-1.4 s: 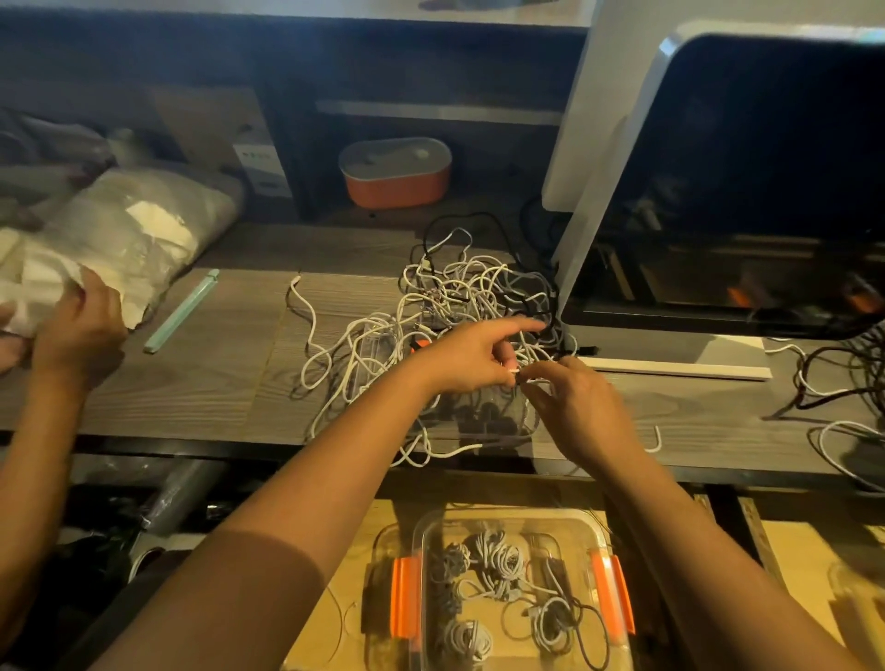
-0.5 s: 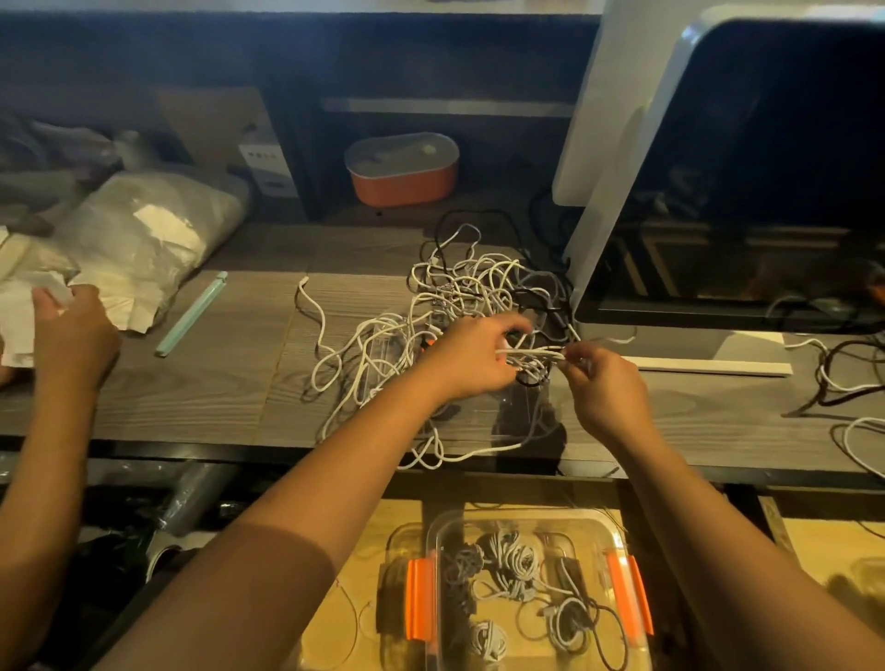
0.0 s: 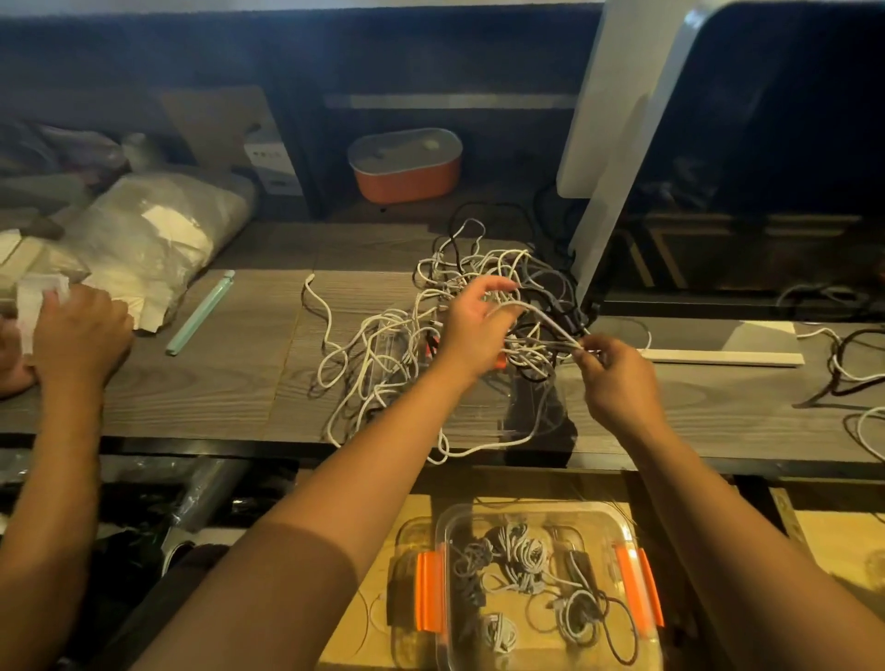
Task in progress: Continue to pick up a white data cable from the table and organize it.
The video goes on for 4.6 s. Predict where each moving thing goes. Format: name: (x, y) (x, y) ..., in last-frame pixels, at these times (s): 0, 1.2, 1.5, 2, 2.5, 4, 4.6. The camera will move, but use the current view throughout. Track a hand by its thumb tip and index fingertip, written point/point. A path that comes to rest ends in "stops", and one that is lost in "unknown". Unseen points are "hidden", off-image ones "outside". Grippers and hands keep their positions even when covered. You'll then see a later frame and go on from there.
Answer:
white data cable: (556, 333) (560, 384) (585, 381) (585, 385) (560, 397) (603, 393) (597, 429)
left hand: (518, 305)/(521, 296) (536, 321)/(533, 322) (545, 336)/(552, 324) (539, 341)/(529, 329) (538, 356)/(532, 341) (565, 400)/(558, 427) (523, 397)/(509, 424)
right hand: (580, 345)/(576, 339) (540, 386)/(545, 406) (606, 320)/(571, 341) (579, 331)/(552, 345) (536, 373)/(524, 390) (630, 389)/(647, 334) (598, 412)/(597, 370)

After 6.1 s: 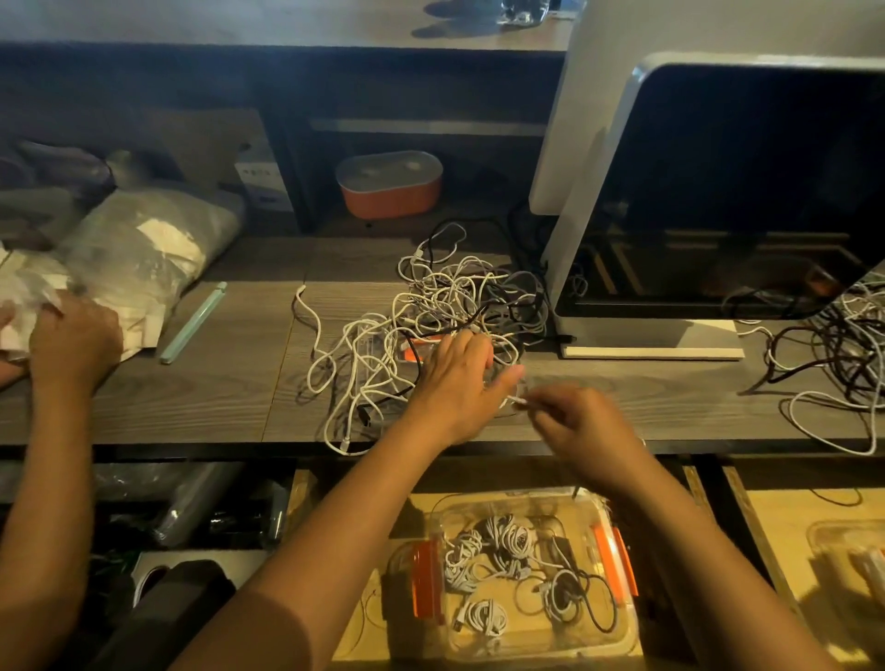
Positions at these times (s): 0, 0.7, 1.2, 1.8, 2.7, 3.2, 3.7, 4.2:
white data cable: (520, 403) (512, 395) (492, 417) (520, 378) (510, 400) (544, 387) (536, 366) (518, 404)
left hand: (510, 365)/(489, 372) (514, 336)/(550, 316) (493, 360)/(494, 376) (493, 407)/(490, 426) (509, 337)/(504, 355) (517, 411)/(510, 405) (542, 314)/(580, 311) (516, 314)/(507, 318)
right hand: (523, 405)/(505, 397) (509, 400)/(498, 413) (497, 414)/(494, 425) (536, 344)/(528, 345) (505, 409)/(499, 414) (559, 367)/(565, 366) (508, 402)/(507, 419) (515, 401)/(512, 403)

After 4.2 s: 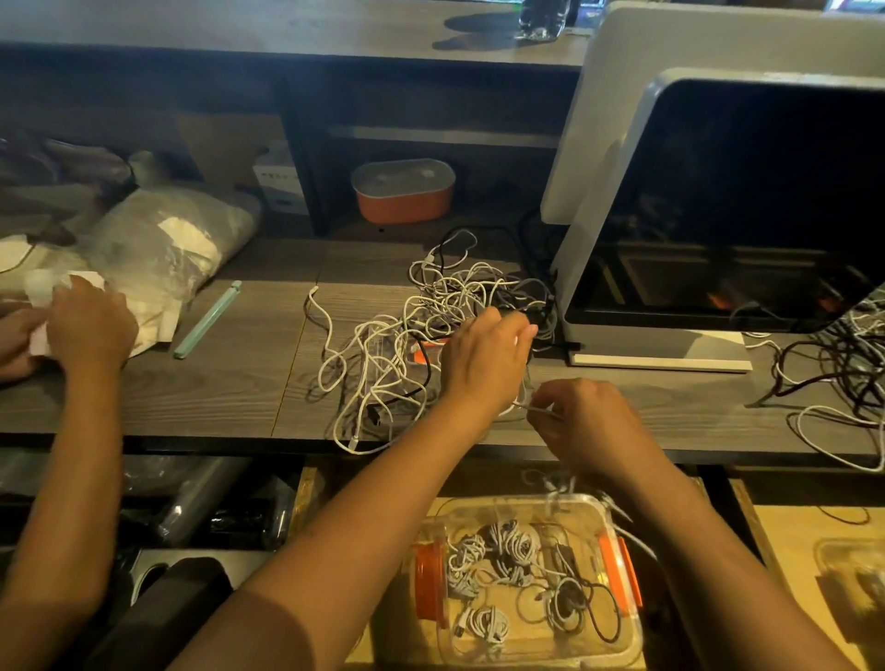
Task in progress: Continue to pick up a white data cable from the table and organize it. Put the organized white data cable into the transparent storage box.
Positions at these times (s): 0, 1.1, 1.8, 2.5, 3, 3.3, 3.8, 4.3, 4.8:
white data cable: (528, 407) (522, 399) (541, 397) (528, 399) (516, 396) (533, 402) (551, 377) (508, 417) (523, 399)
left hand: (528, 318)/(519, 323) (526, 315)/(551, 307) (528, 421)/(524, 375) (522, 290)/(537, 310) (531, 386)/(500, 376) (493, 415)/(510, 406) (563, 350)/(599, 354) (495, 335)/(495, 322) (521, 435)/(512, 399)
right hand: (526, 403)/(522, 405) (510, 417)/(513, 435) (581, 371)/(583, 366) (524, 425)/(518, 431) (554, 401)/(537, 397) (571, 382)/(555, 379) (540, 410)/(528, 422) (507, 428)/(496, 438) (567, 386)/(570, 382)

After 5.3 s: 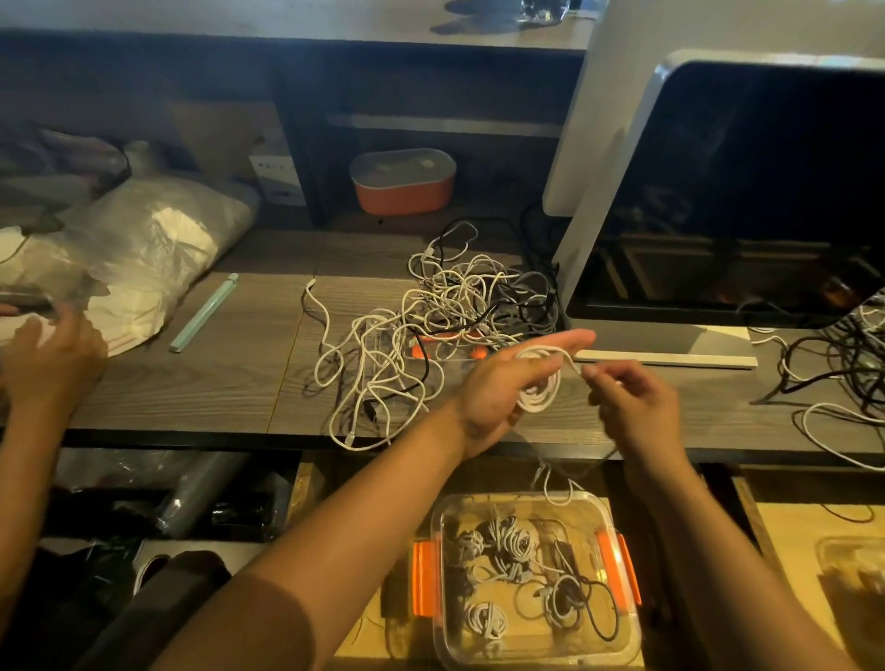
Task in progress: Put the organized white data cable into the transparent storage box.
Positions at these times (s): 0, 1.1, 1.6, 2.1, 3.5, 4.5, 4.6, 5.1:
white data cable: (539, 379) (502, 385) (514, 368) (518, 422) (512, 434) (529, 403) (528, 381) (517, 413)
left hand: (558, 357)/(588, 342) (544, 393)/(511, 353) (530, 335)/(564, 322) (540, 353)/(548, 384) (510, 374)/(499, 435) (485, 349)/(522, 392) (475, 351)/(513, 374) (499, 352)/(499, 402)
right hand: (583, 365)/(578, 370) (554, 388)/(557, 391) (550, 375)/(535, 394) (501, 428)/(502, 420) (535, 422)/(523, 430) (546, 374)/(533, 415) (536, 380)/(518, 410) (516, 415)/(516, 421)

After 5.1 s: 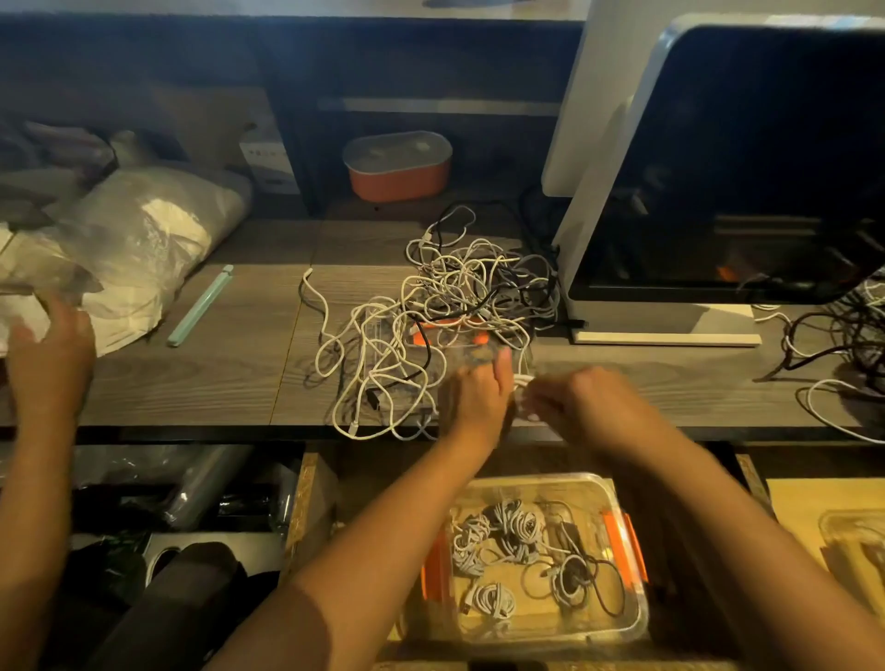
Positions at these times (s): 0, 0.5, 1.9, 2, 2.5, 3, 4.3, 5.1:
white data cable: (523, 397) (541, 402) (516, 378) (509, 375) (528, 424) (531, 406) (523, 396) (531, 396)
left hand: (503, 337)/(503, 387) (497, 348)/(525, 394) (468, 329)/(499, 380) (469, 327)/(489, 380) (527, 363)/(508, 407) (499, 352)/(530, 393) (474, 356)/(508, 400) (490, 358)/(509, 396)
right hand: (522, 400)/(522, 406) (515, 403)/(509, 416) (496, 423)/(491, 438) (485, 438)/(481, 448) (531, 409)/(533, 410) (531, 401)/(530, 404) (519, 408)/(518, 448) (521, 401)/(517, 413)

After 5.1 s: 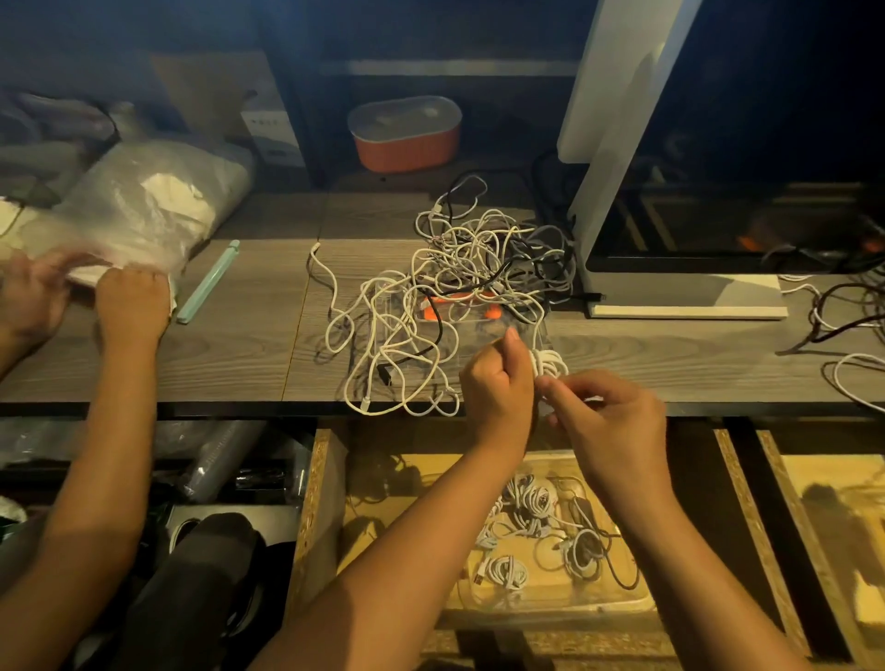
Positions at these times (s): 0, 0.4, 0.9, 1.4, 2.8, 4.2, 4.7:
white data cable: (548, 369) (538, 369) (551, 376) (536, 400) (537, 447) (524, 537) (524, 537)
white data cable: hidden hidden hidden hidden (521, 367) (517, 362) (542, 378)
left hand: (504, 331)/(524, 371) (492, 330)/(515, 374) (505, 331)/(535, 362) (519, 348)/(524, 376) (518, 408)/(524, 447) (494, 400)/(479, 351) (528, 364)/(543, 291)
right hand: (538, 374)/(534, 387) (533, 382)/(532, 375) (532, 385)/(546, 354) (536, 378)/(530, 362) (552, 425)/(541, 434) (528, 344)/(519, 340) (546, 363)/(545, 370)

